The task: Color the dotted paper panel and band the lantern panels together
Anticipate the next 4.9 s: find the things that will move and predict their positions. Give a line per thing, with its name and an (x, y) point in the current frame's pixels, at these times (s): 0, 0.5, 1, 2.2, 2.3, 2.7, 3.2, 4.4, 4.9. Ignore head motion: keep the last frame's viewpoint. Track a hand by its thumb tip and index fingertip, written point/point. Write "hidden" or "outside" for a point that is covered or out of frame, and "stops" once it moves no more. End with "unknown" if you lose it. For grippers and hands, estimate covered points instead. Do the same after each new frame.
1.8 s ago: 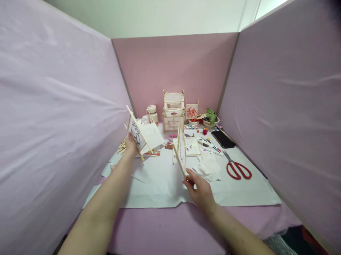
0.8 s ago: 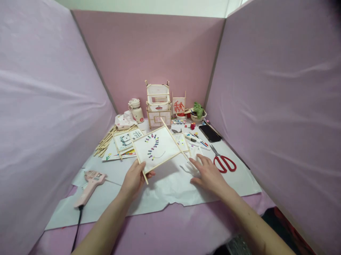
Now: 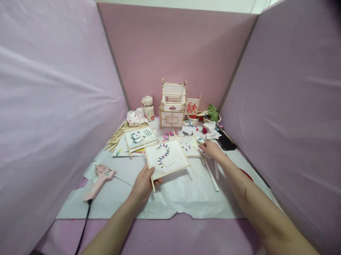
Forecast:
stick-framed paper panel with colorful spiral: (167, 157) (167, 156) (171, 160) (183, 170) (181, 172) (176, 180) (173, 172) (177, 178) (172, 183)
stick-framed paper panel with scattered dots: (189, 147) (185, 134) (158, 140) stops
white marker with purple band: (207, 152) (207, 152) (207, 152) (207, 152) (207, 152) (207, 152) (207, 152) (201, 149) (195, 152)
left hand: (157, 168)/(158, 163) (156, 168)/(158, 165) (157, 170)/(161, 167) (177, 152)/(175, 155) (175, 153)/(175, 156) (178, 157)/(181, 160) (191, 169)/(189, 173) (163, 197)/(166, 202) (155, 186)/(160, 178)
right hand: (201, 144)/(204, 147) (195, 142)/(195, 146) unknown

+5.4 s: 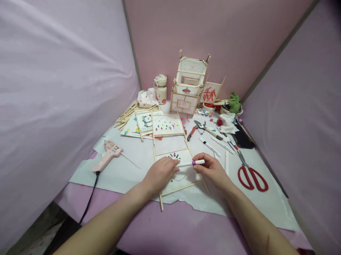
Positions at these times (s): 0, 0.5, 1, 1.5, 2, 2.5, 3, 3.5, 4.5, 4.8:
stick-framed paper panel with colorful spiral: (176, 172) (176, 172) (176, 172) (176, 172) (173, 185) (187, 172) (183, 175) (181, 173) (178, 168) (177, 169)
white marker with purple band: (189, 164) (180, 166) (173, 159) (179, 161) (201, 176) (211, 224) (241, 197) (196, 150) (194, 158) (193, 158)
white marker cap: (200, 161) (231, 147) (198, 159) hidden hidden hidden hidden hidden hidden hidden
left hand: (178, 169)/(179, 165) (179, 171)/(172, 180) (173, 159)/(178, 164) (177, 170)/(175, 177) (155, 187)/(152, 183) (181, 147)/(184, 148) (191, 152)/(196, 153) (173, 164)/(177, 160) stops
right hand: (194, 166)/(194, 162) (228, 148)/(227, 148) (196, 161)/(196, 157) (183, 168)/(174, 164) (194, 176)/(196, 171) (199, 217)/(205, 221) (218, 195)/(207, 199) (186, 150)/(188, 152) (183, 155)/(185, 159) (182, 156)/(185, 159)

